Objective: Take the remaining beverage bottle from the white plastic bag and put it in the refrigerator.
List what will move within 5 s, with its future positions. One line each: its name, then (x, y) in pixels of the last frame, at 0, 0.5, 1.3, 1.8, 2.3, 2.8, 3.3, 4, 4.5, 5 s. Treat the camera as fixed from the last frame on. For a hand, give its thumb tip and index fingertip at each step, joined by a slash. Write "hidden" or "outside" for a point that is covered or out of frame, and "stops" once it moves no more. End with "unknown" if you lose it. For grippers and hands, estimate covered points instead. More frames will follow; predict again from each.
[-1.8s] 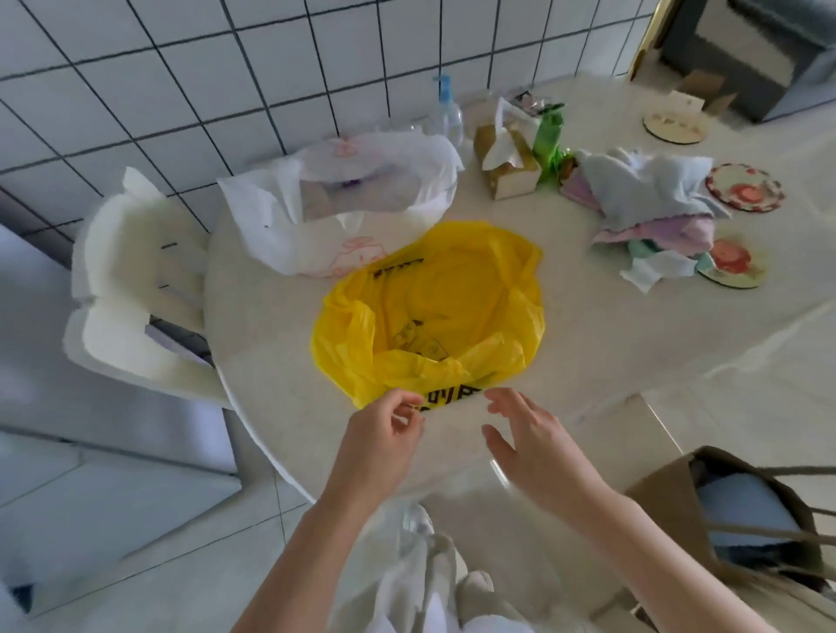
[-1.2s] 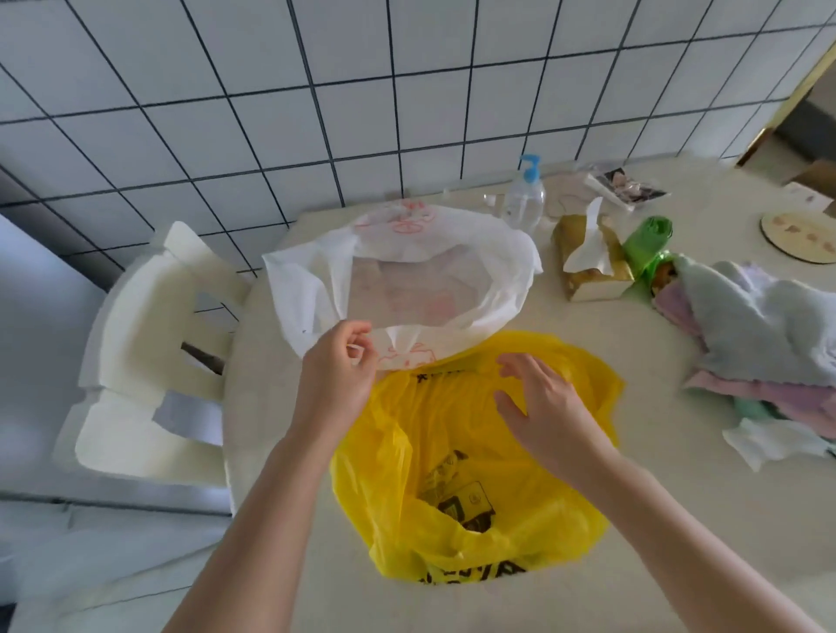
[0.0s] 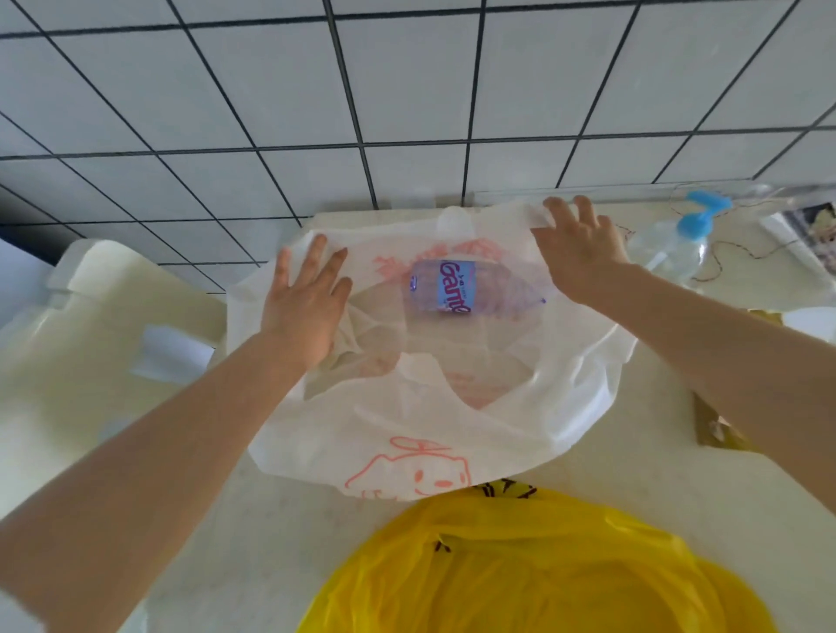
white plastic bag: (431, 352) (428, 371) (400, 361) (406, 386) (406, 366) stops
yellow-label drink bottle: hidden hidden (314, 331) (375, 401) (372, 400) (292, 339) outside hidden hidden hidden
Ganten water bottle with blue cap: (470, 287) (470, 287) (441, 285) (440, 348) (433, 356) (434, 511) hidden hidden hidden hidden
left hand: (328, 321)/(345, 272) (327, 386)/(346, 358) (324, 380)/(281, 333) (348, 397)/(344, 370) (372, 435)/(350, 389) (341, 374)/(280, 328) outside unknown
right hand: (572, 265)/(538, 227) (485, 294)/(467, 299) (453, 323)/(452, 257) (492, 358)/(458, 320) (486, 331)/(462, 321) (459, 424)/(470, 335) unknown

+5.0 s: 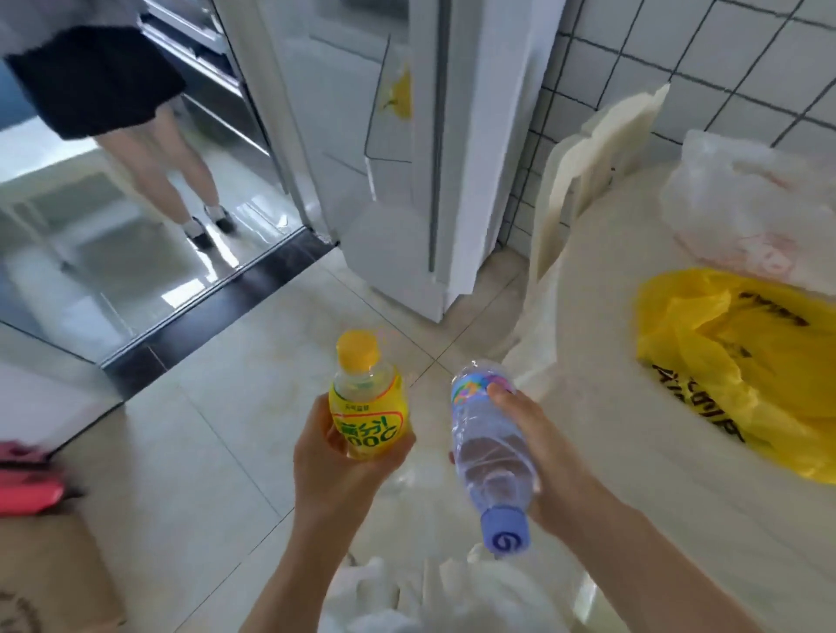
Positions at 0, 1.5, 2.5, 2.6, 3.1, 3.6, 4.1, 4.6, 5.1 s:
yellow-label drink bottle: (368, 415) (213, 57) outside outside outside outside stops
Ganten water bottle with blue cap: (491, 450) (265, 80) outside outside outside outside outside outside outside
left hand: (414, 445)/(374, 407) (246, 98)/(222, 66) outside outside outside outside outside outside outside
right hand: (487, 389)/(477, 390) (267, 80)/(289, 81) outside outside outside outside outside outside outside

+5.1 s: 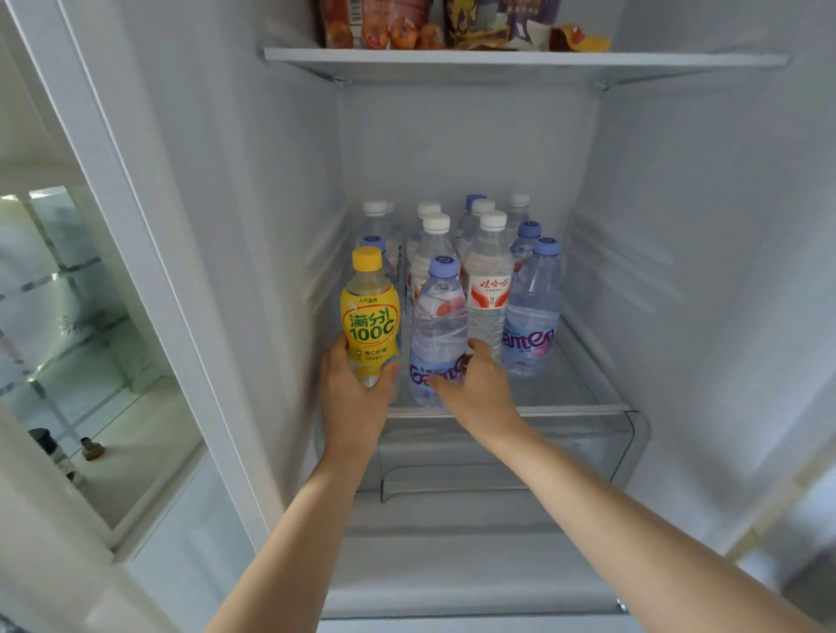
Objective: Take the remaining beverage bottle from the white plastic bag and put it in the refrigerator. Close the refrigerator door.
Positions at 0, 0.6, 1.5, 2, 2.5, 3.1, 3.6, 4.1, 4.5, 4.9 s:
left hand: (400, 363)/(364, 337) (382, 436)/(389, 415) outside unknown
right hand: (429, 375)/(455, 347) (470, 441)/(490, 403) unknown

